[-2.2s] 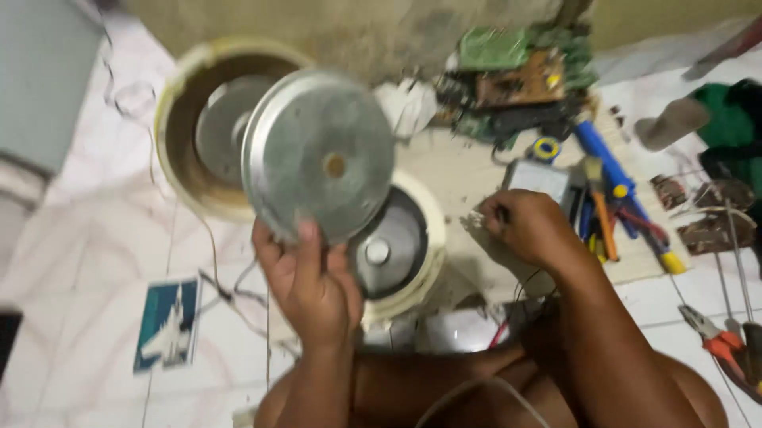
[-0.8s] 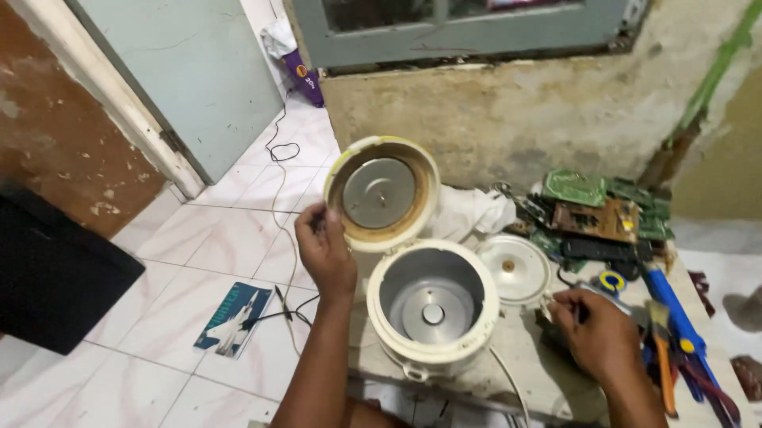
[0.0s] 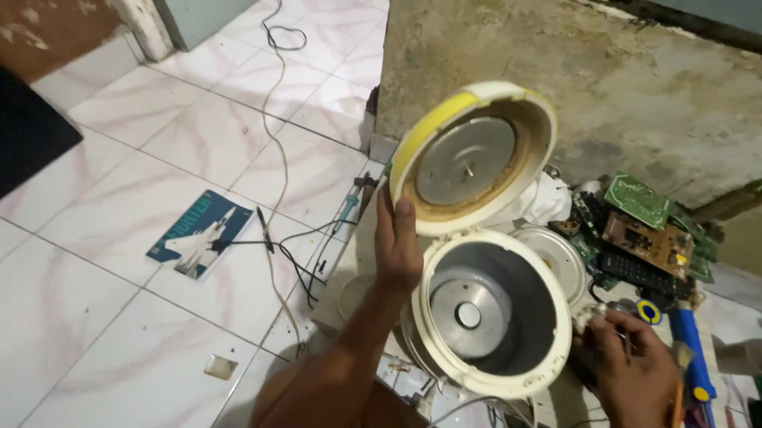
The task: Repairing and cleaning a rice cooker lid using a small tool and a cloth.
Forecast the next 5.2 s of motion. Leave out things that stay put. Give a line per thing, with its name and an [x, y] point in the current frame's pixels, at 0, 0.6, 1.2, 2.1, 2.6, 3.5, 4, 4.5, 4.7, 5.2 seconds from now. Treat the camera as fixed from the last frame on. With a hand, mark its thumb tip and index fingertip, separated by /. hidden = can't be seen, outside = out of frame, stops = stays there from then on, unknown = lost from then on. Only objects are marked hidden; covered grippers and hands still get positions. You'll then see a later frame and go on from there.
yellow and cream rice cooker lid: [470, 159] [475, 169] [460, 168] [463, 174] [464, 175] stops
thin metal tool: [626, 346] [577, 254] [537, 165] [465, 245] [467, 249] [439, 236] [495, 249] [540, 186] [522, 168] [442, 213]
small white cloth wad: [588, 316] [537, 223] [514, 145] [448, 223] [450, 222] [470, 220] [483, 218] [527, 142] [516, 130] [420, 211]
left hand: [402, 202]/[404, 172] [413, 197]/[399, 161] [407, 199]/[394, 160] [405, 216]/[387, 173] [403, 218]/[388, 174] [403, 220]/[388, 174] [405, 221]/[389, 173] [406, 217]/[390, 173] [408, 227]/[393, 175] [380, 243]/[378, 171]
right hand: [598, 319]/[602, 314] [540, 233]/[548, 219] [516, 165]/[516, 147] [449, 230]/[453, 221] [454, 230]/[457, 223] [421, 235]/[415, 228] [484, 224]/[486, 219] [518, 154]/[527, 147] [519, 134]/[526, 128] [423, 225]/[417, 222]

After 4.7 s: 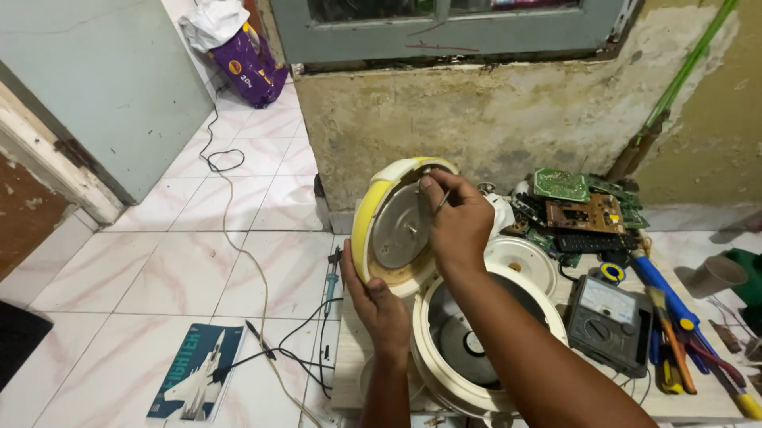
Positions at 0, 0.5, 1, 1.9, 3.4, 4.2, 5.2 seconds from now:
thin metal tool: [442, 202] [394, 262] [423, 266] [487, 241] [447, 254] [471, 231] [462, 235]
small white cloth wad: [424, 177] [376, 268] [396, 256] [452, 229] [449, 234] hidden hidden
left hand: [373, 284]/[347, 247] [356, 306]/[335, 249] [360, 307]/[340, 248] [401, 291]/[336, 246] [359, 280]/[339, 242] stops
right hand: [427, 180]/[431, 173] [384, 278]/[378, 277] [408, 273]/[395, 261] [471, 231]/[470, 228] [456, 234]/[448, 225] [451, 232]/[458, 230] [440, 239]/[448, 238]

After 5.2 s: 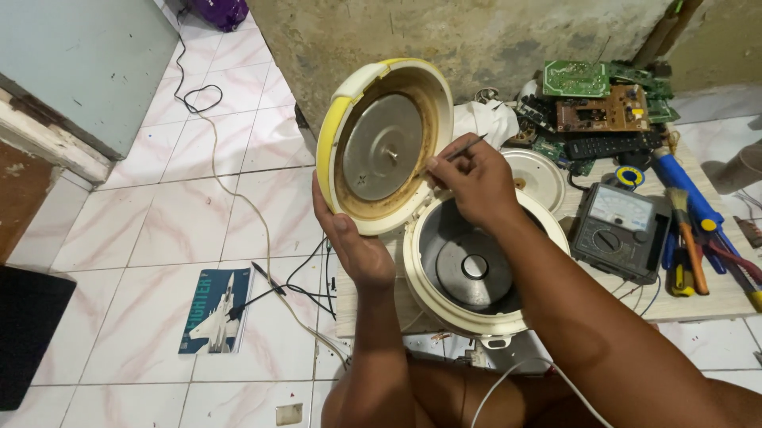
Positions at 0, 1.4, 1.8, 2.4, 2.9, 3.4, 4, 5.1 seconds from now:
thin metal tool: [456, 153] [462, 153] [464, 149] [463, 151] [455, 175] [450, 185] [444, 189] [443, 193]
right hand: [431, 161]/[439, 158] [430, 160]/[441, 160] [435, 152]/[446, 153] [433, 152]/[443, 155] [424, 179]/[439, 175] [421, 187]/[433, 182] [415, 195]/[426, 187] [415, 198]/[428, 191]

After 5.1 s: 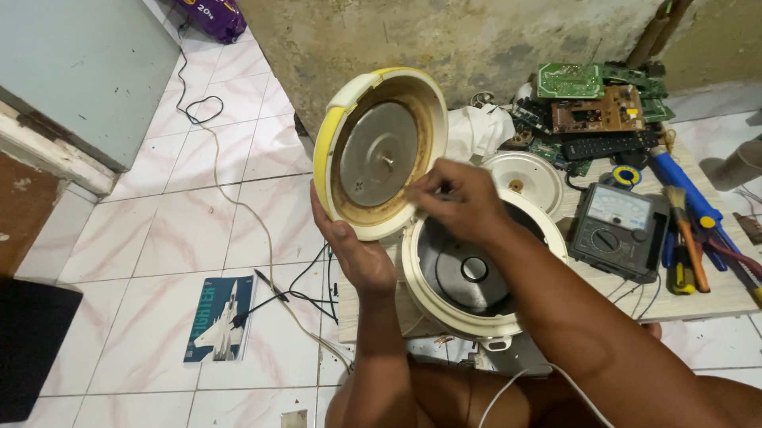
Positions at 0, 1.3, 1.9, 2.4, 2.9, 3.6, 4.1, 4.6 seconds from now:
thin metal tool: [438, 196] [429, 207] [426, 216] [426, 210] [423, 219] stops
right hand: [411, 201]/[424, 195] [410, 206]/[420, 201] [400, 220]/[413, 213] [407, 208]/[423, 206] [396, 217]/[411, 212] [402, 213]/[413, 209] [403, 214]/[417, 211] [401, 220]/[417, 218]

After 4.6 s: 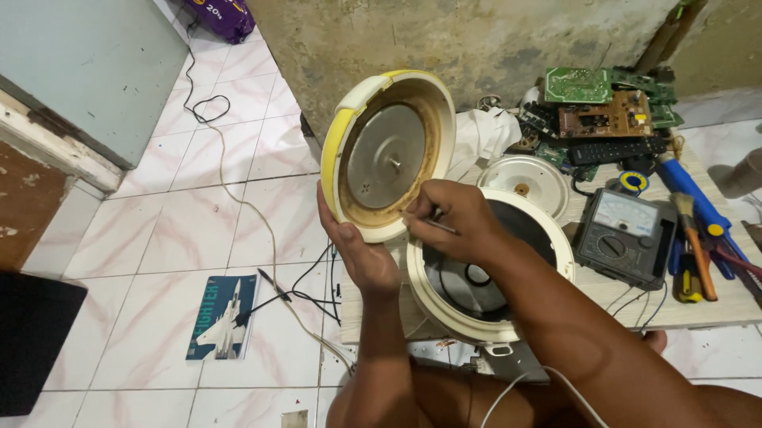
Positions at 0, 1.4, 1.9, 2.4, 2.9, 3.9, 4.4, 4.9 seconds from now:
thin metal tool: [431, 222] [436, 215] [436, 213] [440, 206] [442, 205] [448, 199] [446, 200] [442, 202]
right hand: [407, 222]/[423, 220] [414, 213]/[431, 209] [415, 211]/[429, 208] [420, 205]/[433, 200] [421, 207]/[434, 203] [428, 202]/[438, 197] stops

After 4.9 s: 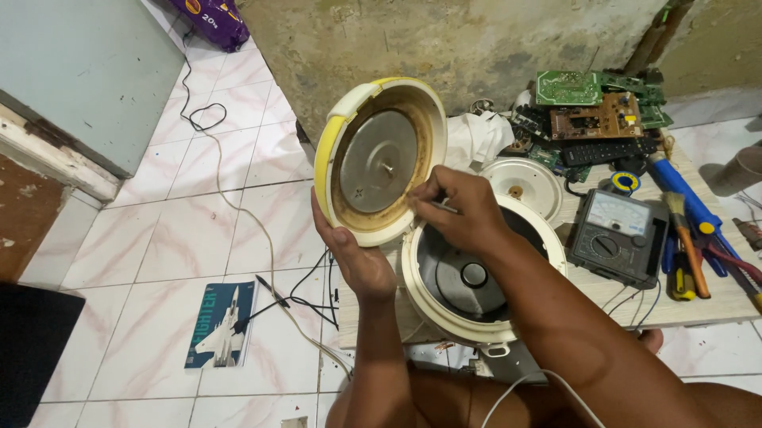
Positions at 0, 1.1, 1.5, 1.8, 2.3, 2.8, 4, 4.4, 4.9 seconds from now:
thin metal tool: [435, 204] [424, 224] [421, 228] [422, 228] [424, 229] [423, 226] [420, 230] [444, 192] [454, 182]
right hand: [416, 204]/[425, 201] [397, 224]/[413, 220] [397, 227]/[412, 222] [395, 229]/[410, 226] [399, 231]/[411, 227] [399, 229]/[412, 225] [394, 228]/[406, 223] [425, 186]/[437, 187] [429, 180]/[441, 176]

